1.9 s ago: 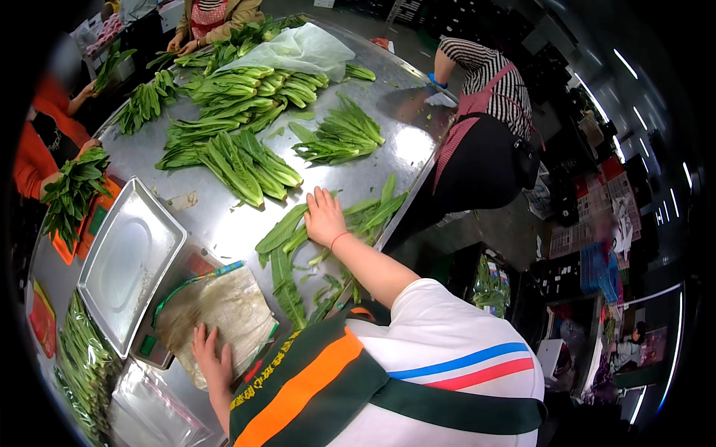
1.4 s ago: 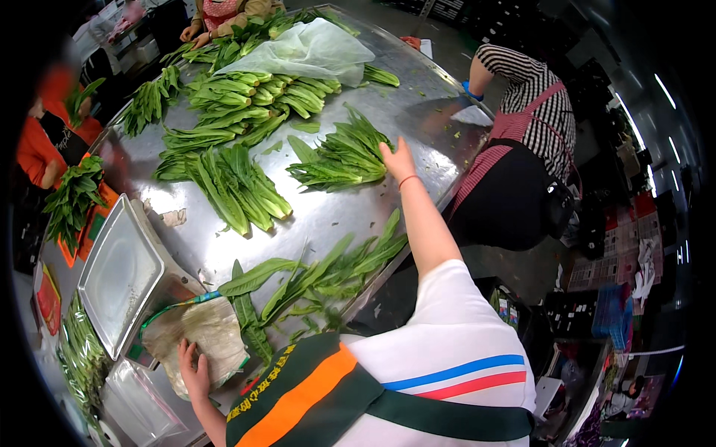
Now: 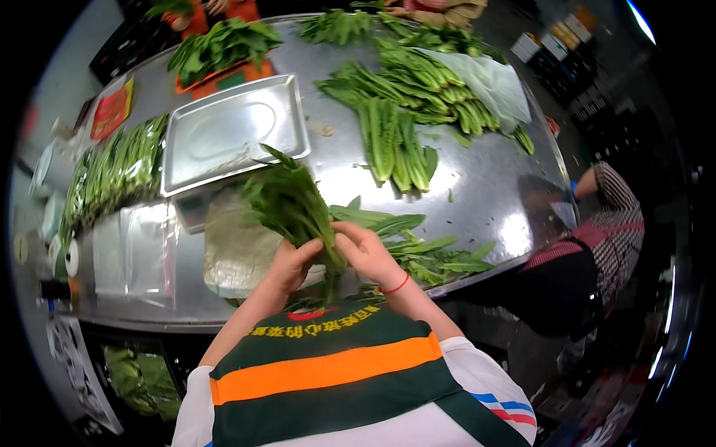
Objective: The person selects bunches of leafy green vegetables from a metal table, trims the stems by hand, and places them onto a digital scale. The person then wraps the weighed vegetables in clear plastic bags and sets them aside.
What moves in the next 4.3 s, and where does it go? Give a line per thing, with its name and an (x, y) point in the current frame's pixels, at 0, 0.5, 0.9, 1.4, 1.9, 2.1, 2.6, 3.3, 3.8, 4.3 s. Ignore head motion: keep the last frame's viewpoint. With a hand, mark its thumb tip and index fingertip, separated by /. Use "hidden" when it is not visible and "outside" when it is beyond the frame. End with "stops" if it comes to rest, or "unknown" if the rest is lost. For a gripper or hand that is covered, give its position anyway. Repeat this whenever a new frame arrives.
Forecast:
bunch of small leafy greens: (295, 207) (288, 218) (288, 212) (301, 206) (298, 216) (284, 216) (273, 179) (225, 127) stops
long-leaf lettuce head: (378, 140) (378, 140) (378, 140) (378, 140) (378, 140) (378, 140) (378, 140) (383, 124) (308, 165) (311, 182)
left hand: (319, 241)/(323, 221) (286, 256)/(293, 233) (270, 236)/(279, 222) (285, 242)/(286, 226) (282, 246)/(283, 230) (299, 259)/(292, 236) (290, 210)/(282, 186) (251, 155)/(218, 128) (309, 229)/(303, 205) (304, 232)/(304, 213)
right hand: (333, 246)/(328, 221) (307, 228)/(304, 227) (308, 250)/(304, 233) (299, 249)/(304, 225) (318, 241)/(309, 224) (299, 265)/(302, 229) (308, 230)/(309, 208) (387, 173)/(378, 164) (322, 238)/(317, 227) (328, 235)/(321, 229)

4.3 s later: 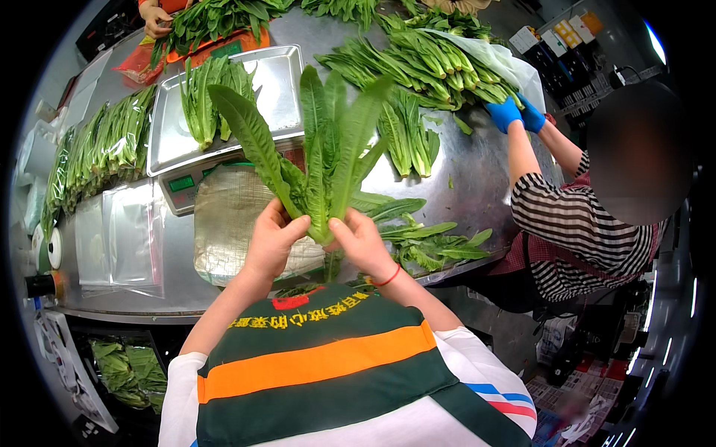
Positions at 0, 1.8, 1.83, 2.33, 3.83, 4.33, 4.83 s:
long-leaf lettuce head: (313, 162) (308, 181) (308, 180) (307, 174) (290, 148) (294, 165) (345, 176)
left hand: (306, 217)/(304, 196) (303, 215)/(305, 198) (303, 214)/(305, 198) (313, 220)/(313, 208) (294, 205)/(291, 181) (298, 218)/(300, 196) (312, 224)/(311, 195)
right hand: (331, 220)/(322, 213) (336, 203)/(336, 194) (334, 205)/(335, 194) (322, 210)/(327, 203) (315, 229)/(321, 210) (327, 236)/(330, 206) (347, 232)/(320, 216)

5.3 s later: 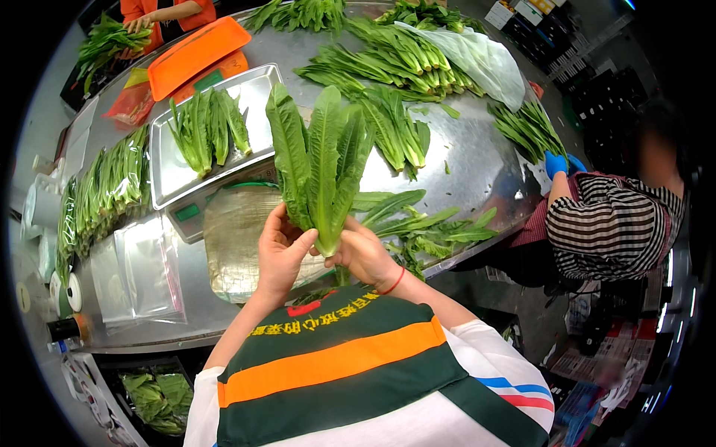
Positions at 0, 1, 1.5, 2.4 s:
long-leaf lettuce head: (321, 170) (322, 167) (292, 170) (166, 138)
long-leaf lettuce head: (385, 132) (385, 132) (385, 132) (337, 124)
left hand: (313, 231)/(297, 198) (329, 243)/(299, 197) (310, 238)/(282, 189) (301, 215)/(291, 189)
right hand: (342, 231)/(322, 215) (341, 237)/(322, 226) (322, 251)/(308, 254) (364, 194)/(347, 185)

